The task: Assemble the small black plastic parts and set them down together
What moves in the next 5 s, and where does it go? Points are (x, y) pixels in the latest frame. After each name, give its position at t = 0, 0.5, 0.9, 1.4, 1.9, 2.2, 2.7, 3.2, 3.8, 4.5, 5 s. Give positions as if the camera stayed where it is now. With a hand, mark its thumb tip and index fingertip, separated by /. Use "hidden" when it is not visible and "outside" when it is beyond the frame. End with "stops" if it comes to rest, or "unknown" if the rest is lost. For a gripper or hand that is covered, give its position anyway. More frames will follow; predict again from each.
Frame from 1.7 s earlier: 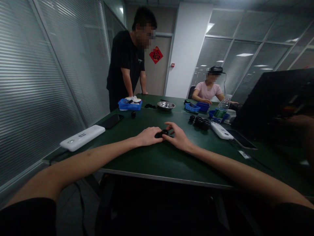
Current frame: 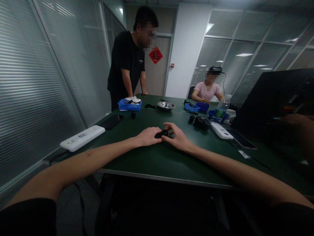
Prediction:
small black plastic ring: (165, 132) (165, 132) (165, 132) (165, 132) (165, 132) (165, 132) (165, 132) (165, 132) (165, 132) (169, 126) (168, 131)
left hand: (164, 140)/(163, 135) (164, 139)/(163, 135) (164, 140)/(163, 135) (165, 140)/(164, 135) (165, 140)/(163, 135) (164, 140)/(164, 135) (164, 140)/(164, 135) (164, 140)/(163, 135) (164, 140)/(163, 136) (165, 139)/(163, 135) (160, 134)/(157, 129)
right hand: (164, 137)/(164, 125) (164, 136)/(164, 125) (164, 137)/(164, 125) (165, 136)/(163, 126) (165, 136)/(163, 127) (164, 137)/(162, 128) (164, 136)/(163, 128) (165, 136)/(163, 127) (165, 137)/(162, 127) (169, 130)/(165, 123) (169, 134)/(165, 127)

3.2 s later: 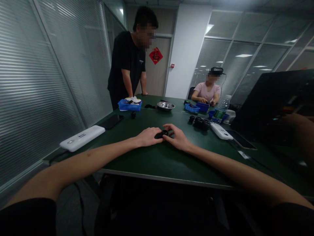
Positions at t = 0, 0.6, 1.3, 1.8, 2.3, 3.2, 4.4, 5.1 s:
small black plastic ring: (165, 132) (165, 132) (169, 127) (168, 131) (168, 131) (169, 131) (168, 133) (169, 130)
left hand: (164, 140)/(164, 135) (164, 140)/(163, 136) (165, 139)/(163, 135) (160, 134)/(157, 129) stops
right hand: (165, 136)/(163, 127) (165, 137)/(162, 127) (169, 131)/(166, 123) (169, 134)/(165, 128) (169, 134)/(165, 128) (169, 135)/(167, 129) (166, 136)/(168, 132) (168, 134)/(166, 128)

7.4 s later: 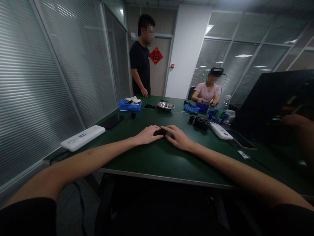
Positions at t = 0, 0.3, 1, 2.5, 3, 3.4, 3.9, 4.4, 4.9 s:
black plastic housing: (159, 132) (157, 129) (134, 117) (131, 117) stops
small black plastic ring: (163, 132) (160, 127) (135, 116) (132, 116) stops
black plastic housing with ring: (198, 123) (198, 123) (198, 123) (198, 123) (197, 121) (196, 122) (185, 124) (160, 135) (160, 135)
left hand: (164, 136)/(163, 132) (160, 133)/(158, 128) (138, 120)/(132, 121) (162, 139)/(164, 136) (162, 139)/(164, 136) (162, 139)/(164, 136) (162, 139)/(164, 136) (165, 143)/(161, 137) (164, 143)/(161, 137)
right hand: (166, 136)/(160, 126) (166, 138)/(162, 122) (166, 138)/(161, 128) (174, 130)/(171, 126) (196, 123)/(201, 120) (197, 123)/(200, 124) (186, 125)/(187, 124) (166, 138)/(163, 137) (163, 138)/(165, 132)

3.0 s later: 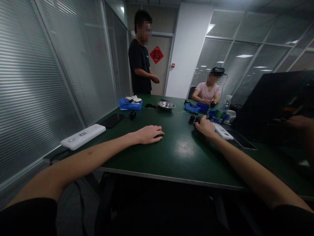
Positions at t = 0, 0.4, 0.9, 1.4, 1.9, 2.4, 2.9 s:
black plastic housing with ring: (198, 121) (197, 122) (186, 124) (161, 134) stops
right hand: (196, 123)/(202, 120) (198, 123)/(201, 123) (187, 125)/(187, 124) (167, 138)/(164, 137) (164, 137)/(166, 132) stops

